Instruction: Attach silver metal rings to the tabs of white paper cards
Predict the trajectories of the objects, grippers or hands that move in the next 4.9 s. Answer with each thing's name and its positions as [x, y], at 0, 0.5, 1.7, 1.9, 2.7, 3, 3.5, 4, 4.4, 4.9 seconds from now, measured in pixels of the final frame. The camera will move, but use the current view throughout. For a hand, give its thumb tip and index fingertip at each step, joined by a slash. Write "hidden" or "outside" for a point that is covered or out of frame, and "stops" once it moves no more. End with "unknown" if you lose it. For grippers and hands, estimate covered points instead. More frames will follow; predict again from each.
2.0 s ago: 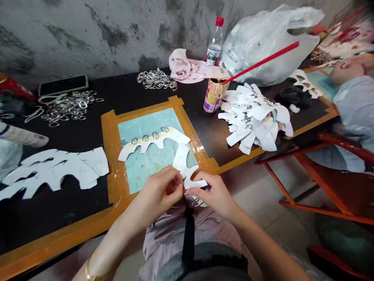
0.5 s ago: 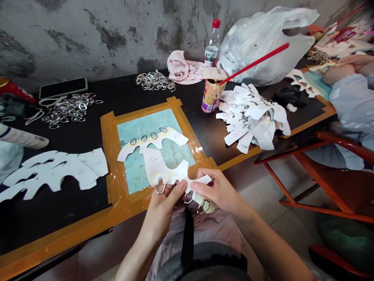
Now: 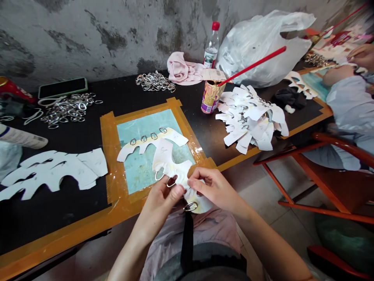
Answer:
white paper card with silver rings: [179, 173] [166, 168] [180, 177] [180, 175] [178, 174] [179, 180] [179, 179] [179, 184] [186, 166] [191, 167]
left hand: [186, 186]/[185, 179] [185, 183]/[175, 178] [191, 197]/[185, 193] [190, 192]/[186, 189] [183, 189]/[182, 195] [177, 181]/[175, 188] [178, 184]/[178, 193] [180, 184]/[177, 182] [168, 178]/[181, 178] [177, 181]/[173, 183]
right hand: [187, 183]/[191, 189] [183, 184]/[185, 184] [183, 194]/[184, 195] [184, 184]/[187, 188] [184, 183]/[191, 183] [186, 183]/[192, 172] [178, 190]/[188, 197] [181, 189]/[184, 199] [190, 164]/[187, 176] [183, 174]/[184, 171]

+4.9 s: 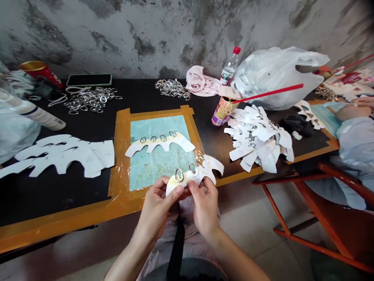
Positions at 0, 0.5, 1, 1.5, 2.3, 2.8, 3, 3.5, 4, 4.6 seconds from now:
white paper card with silver rings: [197, 175] [198, 177] [188, 170] [188, 163] [186, 167] [179, 170] [180, 168] [185, 168] [173, 194] [169, 196]
left hand: [182, 186]/[177, 187] [182, 189]/[177, 196] [181, 184]/[181, 183] [178, 186]/[179, 182] [163, 189]/[154, 177] [159, 186]/[158, 176] [162, 187]/[158, 175] [164, 188]/[158, 177] [163, 189]/[156, 170] [162, 190]/[155, 171]
right hand: [188, 180]/[189, 178] [189, 182]/[190, 183] [200, 179]/[199, 189] [180, 179]/[176, 179] [165, 182]/[166, 183] [165, 188]/[168, 192] [166, 186]/[163, 185] [162, 182]/[166, 185] [165, 186]/[169, 189] [162, 186]/[163, 190]

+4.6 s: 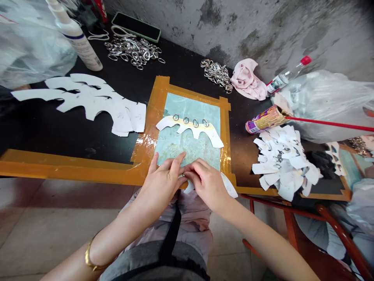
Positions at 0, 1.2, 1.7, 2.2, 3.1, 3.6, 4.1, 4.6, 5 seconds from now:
white paper card with silver rings: [193, 184] [211, 182] [215, 178] [212, 179] [218, 179] [217, 179] [216, 174] [213, 170] [211, 170]
left hand: [185, 176]/[186, 154] [188, 177]/[188, 177] [184, 180]/[187, 181] [186, 178]/[184, 173] [191, 179]/[182, 167] [191, 180]/[185, 169] [195, 179]/[181, 170] [194, 184]/[181, 178] [194, 179]/[185, 178]
right hand: [188, 172]/[187, 176] [186, 190]/[182, 184] [190, 175]/[189, 178] [193, 181]/[191, 183] [195, 182]/[194, 183] [195, 183]/[191, 184] [198, 189]/[196, 190] [201, 181]/[200, 187] [205, 186]/[204, 188]

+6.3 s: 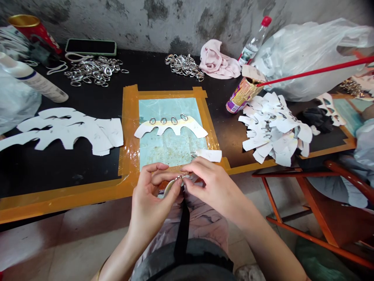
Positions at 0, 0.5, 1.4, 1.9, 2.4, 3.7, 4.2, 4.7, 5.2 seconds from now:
white paper card with silver rings: [190, 169] [183, 173] [185, 176] [180, 177] [178, 177] [181, 188] [183, 185] [183, 186] [178, 184]
left hand: [180, 182]/[164, 170] [169, 176]/[158, 162] [176, 180]/[178, 179] [176, 173]/[178, 168] [169, 176]/[175, 172] [178, 175]/[172, 182] [174, 180]/[177, 181] [179, 172]/[163, 168] [176, 171]/[165, 166]
right hand: [186, 180]/[179, 175] [188, 176]/[194, 180] [186, 174]/[192, 180] [185, 177]/[190, 182] [184, 178]/[190, 182] [186, 188]/[193, 188] [190, 186]/[197, 187] [191, 188]/[196, 189] [186, 181]/[190, 181]

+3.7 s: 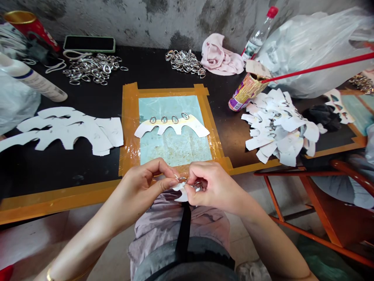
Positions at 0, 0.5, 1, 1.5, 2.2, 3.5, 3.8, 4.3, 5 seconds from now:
white paper card with silver rings: [182, 190] [184, 188] [184, 188] [179, 186] [185, 193] [186, 161] [183, 161] [186, 164] [181, 163]
left hand: [178, 177]/[173, 184] [175, 182]/[178, 183] [180, 174]/[164, 169] [177, 173]/[166, 167] [181, 186]/[183, 184] [183, 169]/[188, 168] [189, 171]/[190, 174] [191, 179]/[193, 185] [191, 174]/[191, 171]
right hand: [187, 190]/[194, 190] [192, 188]/[198, 189] [192, 190]/[198, 191] [188, 183]/[192, 182] [188, 191]/[192, 189] [194, 181]/[198, 171] [194, 185]/[195, 172] [203, 177]/[203, 182] [207, 185]/[213, 165]

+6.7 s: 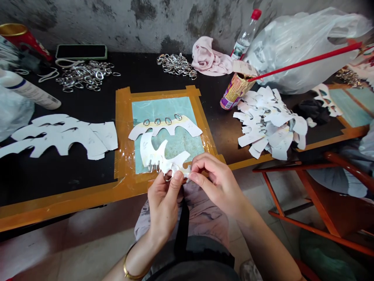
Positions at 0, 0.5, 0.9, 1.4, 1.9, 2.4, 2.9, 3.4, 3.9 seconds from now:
left hand: [179, 174]/[182, 170] [186, 177]/[185, 168] [177, 168]/[178, 162] [179, 171]/[177, 166] [179, 167]/[178, 168] [184, 171]/[180, 161] [181, 168]/[177, 164] [181, 170]/[177, 167] [181, 171]/[179, 168]
right hand: [191, 175]/[193, 178] [191, 171]/[193, 172] [192, 178]/[193, 171] [184, 175]/[190, 177] [188, 173]/[194, 180] [190, 168]/[201, 168] [190, 175]/[190, 173] [185, 178]/[189, 178] [191, 173]/[192, 176]

